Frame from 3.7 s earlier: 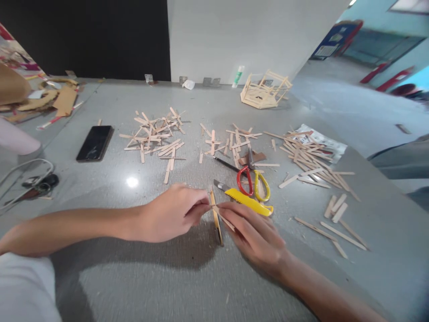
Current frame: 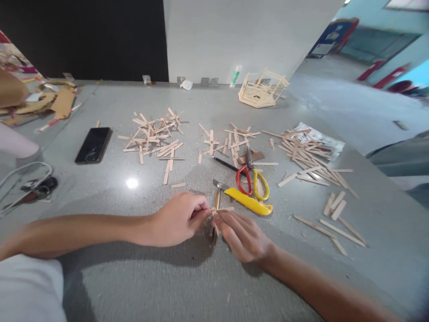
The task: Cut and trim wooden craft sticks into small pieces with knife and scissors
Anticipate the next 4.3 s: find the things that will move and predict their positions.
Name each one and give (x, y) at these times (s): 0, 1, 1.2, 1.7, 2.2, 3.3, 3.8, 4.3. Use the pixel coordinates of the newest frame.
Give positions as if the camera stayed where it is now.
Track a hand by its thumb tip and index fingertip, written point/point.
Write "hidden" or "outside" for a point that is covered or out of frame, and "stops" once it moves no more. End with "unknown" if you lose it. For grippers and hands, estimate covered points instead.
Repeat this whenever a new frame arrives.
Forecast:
slim yellow and black craft knife: (214, 221) (214, 221) (214, 221) (233, 208) (240, 201) hidden (227, 210) (224, 209)
wooden craft stick: (221, 210) (229, 187) (230, 189) (228, 186) (225, 180) (210, 193) stops
short wooden craft stick piece: (217, 227) (255, 190) (261, 185) stops
left hand: (209, 213)/(200, 223) (211, 194)/(220, 196) (212, 195)/(214, 204) (210, 194)/(215, 197) (209, 189)/(207, 198) (202, 194)/(196, 203) stops
right hand: (221, 224)/(213, 228) (253, 180)/(248, 177) (224, 203)/(219, 202) (229, 204)/(225, 206) (238, 209)/(237, 203) (223, 211)/(213, 199) (239, 217)/(219, 197) (233, 214)/(218, 198)

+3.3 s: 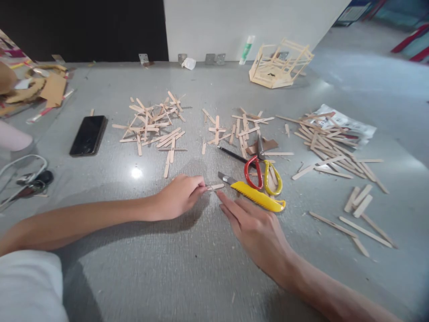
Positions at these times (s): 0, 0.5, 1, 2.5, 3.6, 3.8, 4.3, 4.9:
left hand: (206, 188)/(198, 198) (207, 188)/(198, 197) (206, 188)/(199, 197) (206, 189)/(197, 197) (207, 190)/(198, 198) (206, 189)/(197, 197) (204, 188)/(197, 195) (217, 192)/(204, 206)
right hand: (229, 207)/(217, 193) (247, 214)/(224, 192) (239, 210)/(223, 192) (230, 205)/(220, 191) (235, 206)/(222, 193) (234, 204)/(223, 192) (240, 200)/(233, 189) (227, 202)/(215, 196)

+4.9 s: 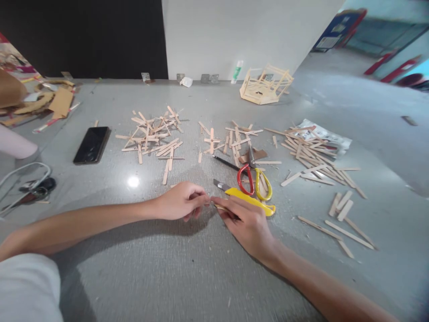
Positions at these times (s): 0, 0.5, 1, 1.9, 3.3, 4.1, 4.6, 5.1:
slim yellow and black craft knife: (230, 212) (231, 212) (229, 212) (230, 213) (225, 216) (221, 213) (222, 216) (233, 210)
wooden craft stick: (211, 200) (211, 203) (212, 205) (214, 207) (209, 211) (208, 207) (217, 208) (216, 189)
left hand: (213, 198)/(201, 211) (213, 199)/(203, 212) (214, 199)/(204, 213) (220, 211)/(216, 213) (209, 219)/(211, 220) (213, 217)/(209, 218) (218, 215)/(211, 218) (215, 200)/(207, 207)
right hand: (222, 207)/(211, 202) (220, 205)/(214, 207) (219, 206)/(215, 206) (226, 209)/(220, 211) (227, 212)/(218, 206) (224, 210)/(218, 208) (223, 218)/(218, 209) (221, 204)/(225, 209)

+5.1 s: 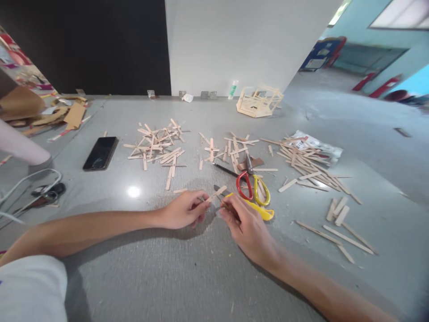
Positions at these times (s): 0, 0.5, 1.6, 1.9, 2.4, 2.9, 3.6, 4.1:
left hand: (216, 204)/(209, 211) (209, 199)/(207, 213) (208, 199)/(209, 214) (208, 200)/(209, 213) (210, 200)/(214, 208) (209, 202)/(216, 194) (207, 195)/(205, 212) (207, 197)/(205, 213)
right hand: (221, 207)/(225, 213) (229, 207)/(221, 202) (234, 210)/(223, 198) (233, 208)/(223, 197) (234, 206)/(224, 195) (232, 204)/(227, 201) (231, 206)/(226, 201) (233, 210)/(223, 199)

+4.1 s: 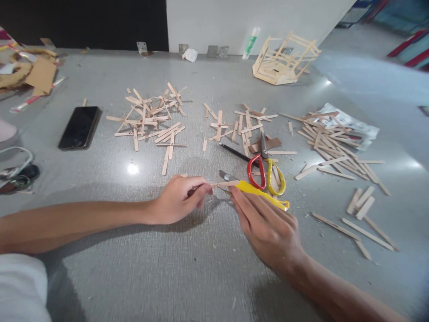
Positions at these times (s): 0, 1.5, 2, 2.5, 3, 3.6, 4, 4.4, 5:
slim yellow and black craft knife: (249, 202) (244, 216) (248, 214) (246, 218) (246, 218) (248, 211) stops
wooden craft stick: (225, 184) (209, 205) (210, 203) (211, 204) (211, 204) (211, 214) (211, 215) (209, 216) (206, 219)
left hand: (210, 187)/(208, 203) (210, 207)/(198, 215) (210, 200)/(211, 199) (212, 199)/(206, 205) (213, 198)/(206, 205) (212, 205)/(203, 211) (213, 204)/(202, 212) (214, 206)/(201, 211) (209, 207)/(201, 214)
right hand: (241, 201)/(230, 189) (238, 216)/(216, 205) (236, 209)/(220, 200) (236, 211)/(219, 200) (238, 214)/(219, 201) (228, 208)/(218, 204) (224, 212)/(217, 208) (220, 215)/(214, 211) (219, 211)/(212, 208)

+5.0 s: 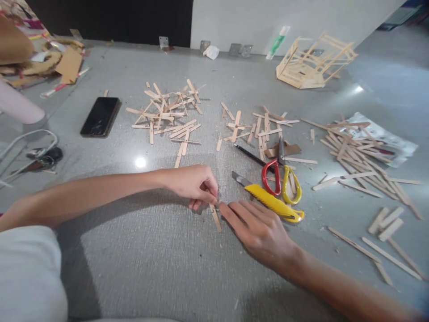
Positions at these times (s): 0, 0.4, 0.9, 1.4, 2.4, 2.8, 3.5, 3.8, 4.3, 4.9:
slim yellow and black craft knife: (256, 215) (255, 214) (257, 213) (273, 211) (264, 211) stops
wooden craft stick: (215, 217) (215, 217) (215, 217) (227, 196) (224, 193) stops
left hand: (219, 206)/(210, 211) (220, 205)/(209, 211) (220, 204)/(209, 208) (222, 189)/(215, 195) (224, 191)/(207, 202) stops
right hand: (229, 211)/(222, 208) (227, 212)/(222, 210) (225, 213)/(224, 215) (249, 200)/(238, 192) (244, 203)/(231, 193) stops

